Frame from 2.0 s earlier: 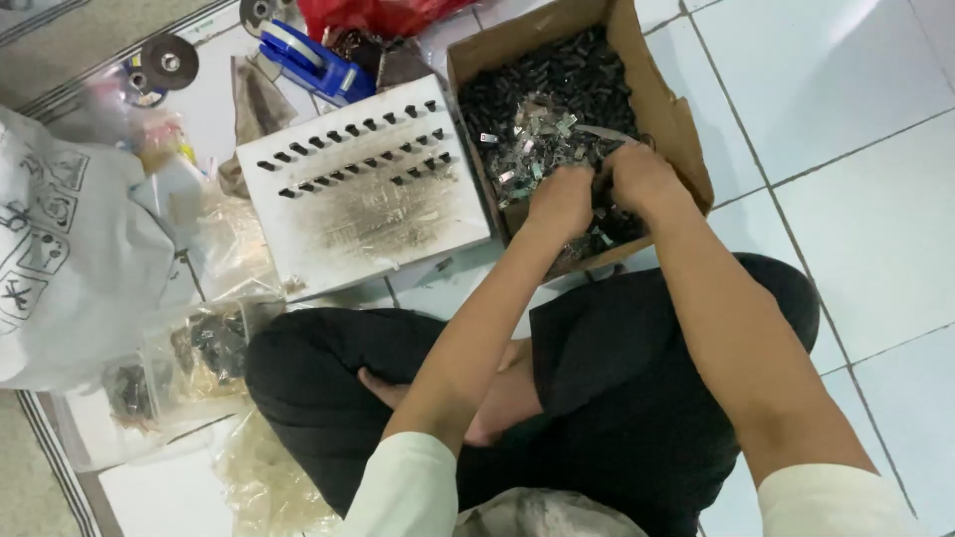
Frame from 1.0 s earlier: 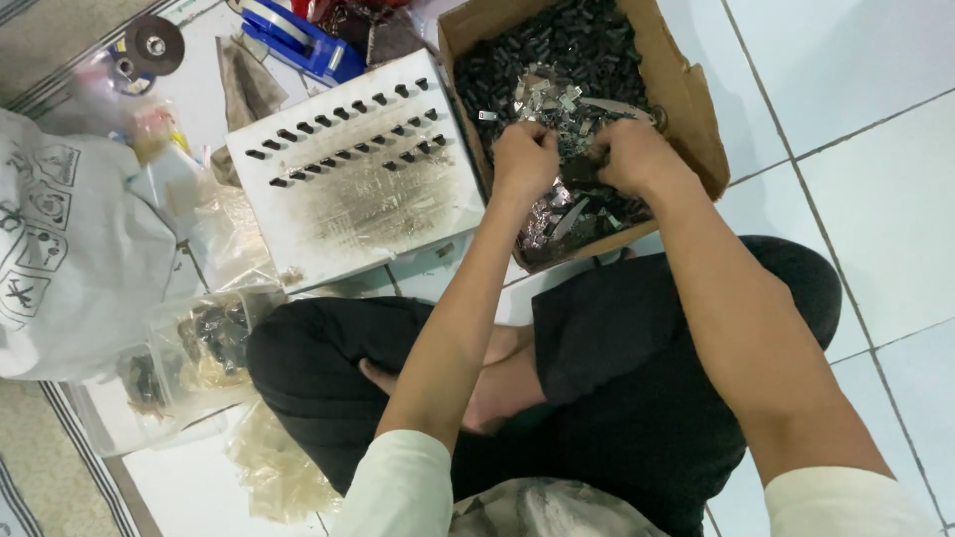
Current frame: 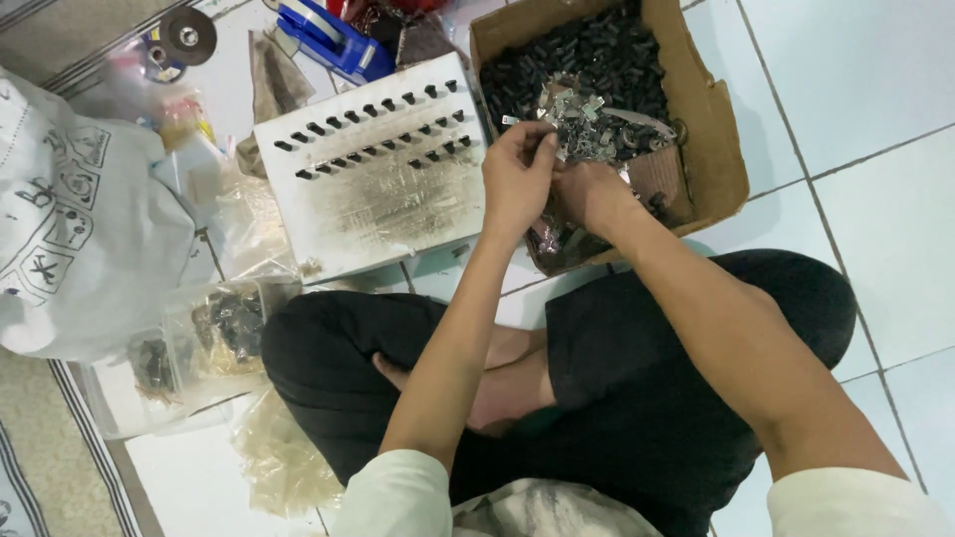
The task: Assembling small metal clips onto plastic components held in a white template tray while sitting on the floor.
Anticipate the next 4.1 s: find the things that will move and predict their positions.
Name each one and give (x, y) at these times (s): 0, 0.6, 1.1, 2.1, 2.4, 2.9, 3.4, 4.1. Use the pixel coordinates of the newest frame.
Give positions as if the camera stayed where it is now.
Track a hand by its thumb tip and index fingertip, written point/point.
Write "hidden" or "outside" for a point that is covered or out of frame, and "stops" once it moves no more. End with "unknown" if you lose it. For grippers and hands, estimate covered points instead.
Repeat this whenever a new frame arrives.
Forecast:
small black plastic component: (543, 136) (459, 199) (466, 213) (396, 162) (404, 156) (399, 164) stops
left hand: (549, 138)/(554, 129) (438, 216)/(438, 197) (432, 233)/(430, 218) (371, 224)/(356, 187) (375, 222)/(364, 185) (380, 223)/(369, 188) (507, 220)/(500, 205) (574, 186)/(572, 171)
right hand: (566, 193)/(569, 199) (457, 200)/(456, 194) (461, 222)/(459, 222) (382, 172)/(378, 169) (392, 170)/(387, 166) (391, 177)/(378, 162) (601, 175)/(600, 161) (611, 183)/(613, 187)

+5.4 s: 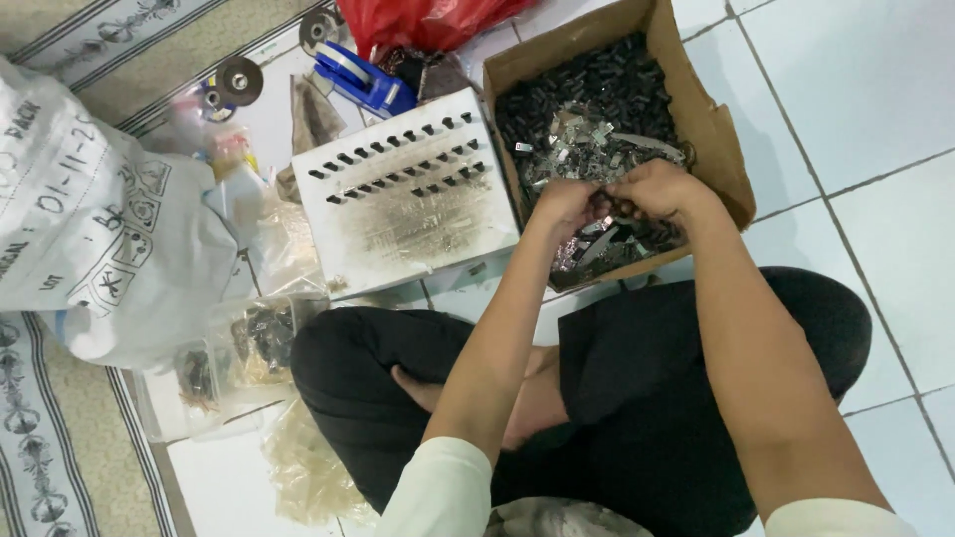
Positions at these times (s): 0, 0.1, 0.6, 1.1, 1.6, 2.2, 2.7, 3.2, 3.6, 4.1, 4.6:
small black plastic component: hidden hidden (552, 166) (472, 234) (426, 229) (427, 232) (383, 201) (397, 197) stops
small metal clip: hidden hidden (600, 155) (487, 225) (415, 234) (416, 233) hidden hidden hidden hidden hidden
left hand: (598, 182)/(602, 191) (595, 180)/(599, 186) (555, 172)/(563, 169) (454, 244)/(465, 229) (406, 240)/(415, 226) (409, 241)/(414, 231) (347, 250)/(345, 224) (367, 245)/(364, 213) (378, 248)/(370, 216) (487, 241)/(482, 238) (618, 231)/(619, 235)
right hand: (608, 188)/(618, 194) (615, 183)/(621, 190) (604, 158)/(605, 162) (491, 227)/(490, 225) (414, 232)/(420, 235) (418, 232)/(419, 230) (379, 208)/(371, 202) (398, 202)/(388, 194) (390, 198)/(381, 185) (617, 200)/(611, 185) (650, 209)/(651, 212)

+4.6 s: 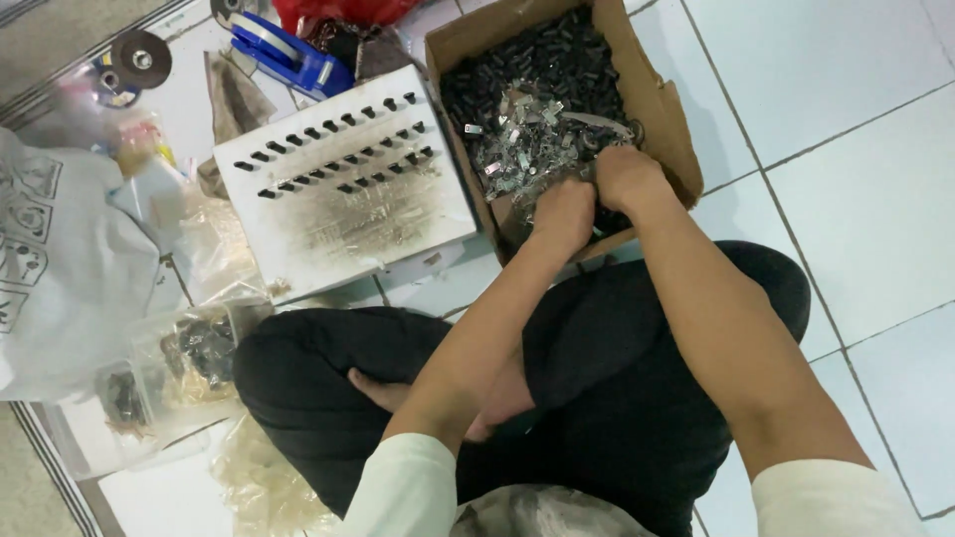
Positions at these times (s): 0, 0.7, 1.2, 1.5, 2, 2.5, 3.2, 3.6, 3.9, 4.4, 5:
small black plastic component: hidden hidden hidden (510, 150) (518, 162) (512, 162) (484, 195) (481, 210) (470, 200) (345, 200) (325, 186)
small metal clip: hidden hidden hidden hidden hidden (540, 163) (482, 200) (475, 216) (463, 206) hidden hidden
left hand: (579, 211)/(581, 214) (590, 196)/(584, 186) (534, 162)/(541, 150) (513, 151)/(511, 147) (521, 163)/(518, 160) (505, 168)/(508, 158) (473, 213)/(468, 197) (470, 222)/(468, 207) (455, 216)/(454, 201) (325, 254)/(309, 227) (316, 253)/(293, 217)
right hand: (610, 186)/(610, 189) (592, 181)/(597, 181) (576, 180)/(570, 174) (562, 167)/(549, 161) (567, 190)/(568, 184) (542, 168)/(548, 153) (490, 203)/(487, 192) (482, 221)/(474, 211) (473, 214)/(470, 200) (334, 214)/(314, 201) (324, 197)/(288, 188)

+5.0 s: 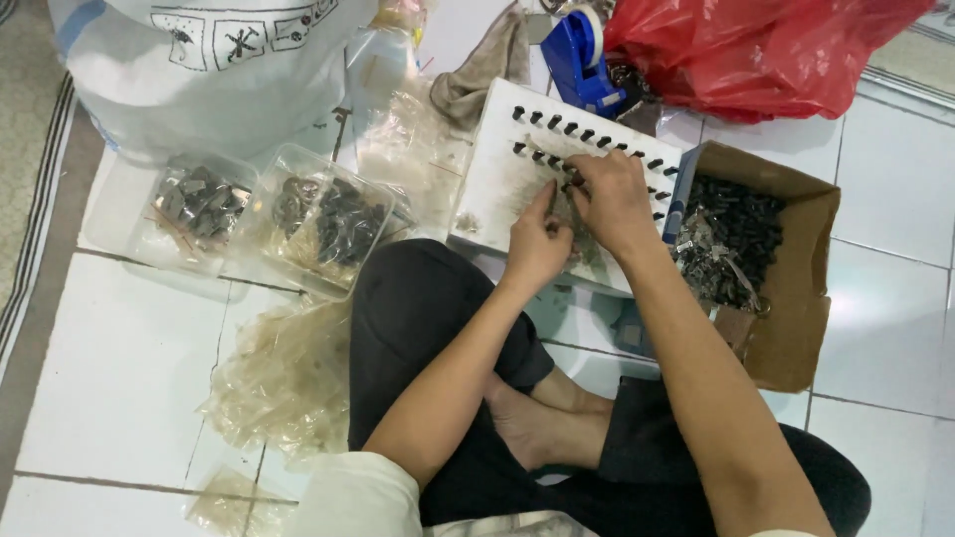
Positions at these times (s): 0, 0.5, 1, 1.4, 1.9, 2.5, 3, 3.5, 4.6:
small black plastic component: hidden hidden hidden hidden hidden (745, 290) (741, 271) (727, 272) (724, 289)
left hand: (565, 231)/(555, 187) (580, 233)/(566, 189) (590, 220)/(583, 220) (715, 317)/(725, 307) (735, 314)/(731, 307) (747, 289)/(743, 291) (745, 277)/(743, 269) (735, 281)/(734, 280) (709, 286)/(711, 288)
right hand: (579, 190)/(569, 164) (574, 191)/(567, 163) (680, 187)/(688, 168) (765, 324)/(764, 304) (720, 328)/(719, 327) (742, 309)/(738, 292) (678, 302)/(674, 307) (736, 292)/(731, 292) (743, 301)/(748, 299)

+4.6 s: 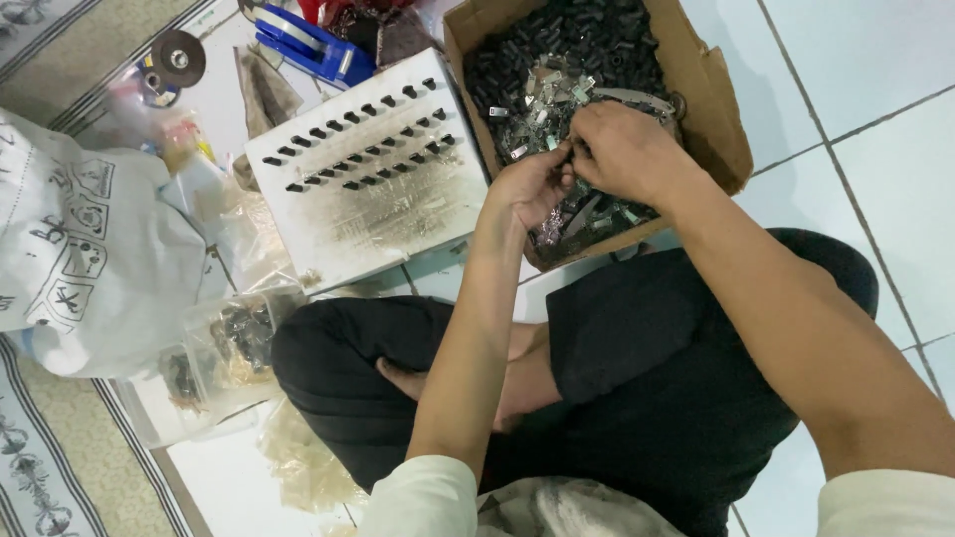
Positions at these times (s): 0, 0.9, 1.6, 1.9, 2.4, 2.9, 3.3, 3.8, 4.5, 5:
small black plastic component: (570, 146) (574, 146) (535, 138) (543, 143) (536, 162) (544, 159) (547, 158) (543, 156) (537, 159) (461, 187)
left hand: (569, 147)/(573, 147) (571, 148)/(574, 148) (542, 144)/(539, 133) (540, 150)/(539, 132) (529, 165)/(530, 162) (542, 155)/(538, 154) (544, 158)/(545, 154) (541, 150)/(539, 145) (537, 158)/(541, 153) (448, 198)/(451, 180)
right hand: (580, 153)/(585, 145) (577, 150)/(575, 142) (547, 225)/(554, 219) (550, 217)/(561, 215) (537, 165)/(542, 153) (538, 171)/(542, 151) (548, 165)/(548, 150) (555, 161)/(556, 152) (543, 161)/(543, 154) (500, 164)/(499, 157)

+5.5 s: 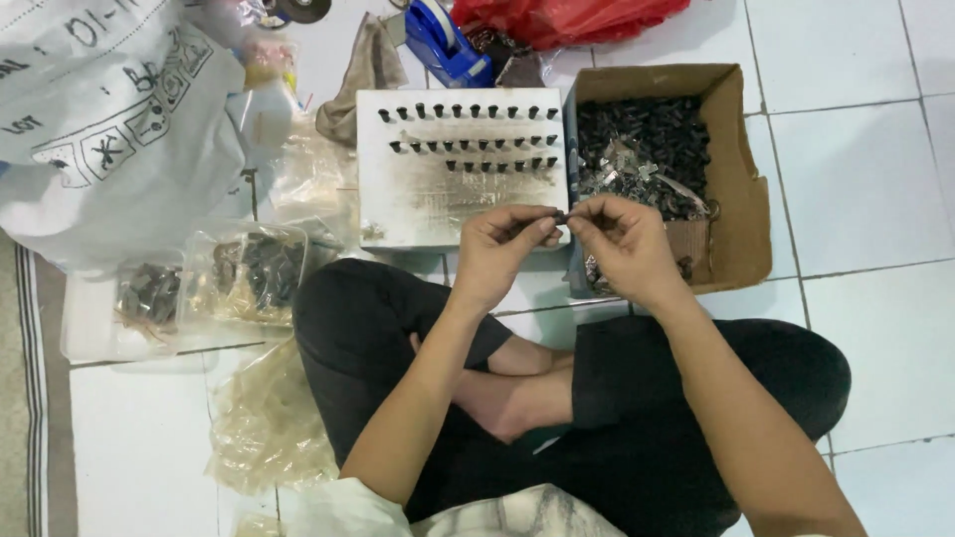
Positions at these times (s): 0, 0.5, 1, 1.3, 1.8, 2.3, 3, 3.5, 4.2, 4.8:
small black plastic component: (558, 218) (526, 218) (456, 180) (428, 161) (433, 162) stops
small metal clip: (567, 216) (527, 214) hidden hidden hidden hidden hidden hidden hidden hidden
left hand: (554, 224)/(553, 210) (521, 217)/(524, 205) (434, 195)/(433, 172) (417, 210)/(403, 178) (424, 207)/(410, 173) (426, 193)/(425, 187) (654, 223)/(654, 216) (664, 211)/(667, 211) (643, 180)/(646, 176) (636, 156)/(638, 160)
right hand: (567, 221)/(567, 220) (528, 219)/(527, 215) (462, 182)/(458, 172) (430, 163)/(425, 158) (435, 169)/(433, 160) (470, 148)/(471, 131) (700, 235)/(694, 228) (687, 223)/(681, 221) (672, 202)/(673, 196) (642, 205)/(642, 203)

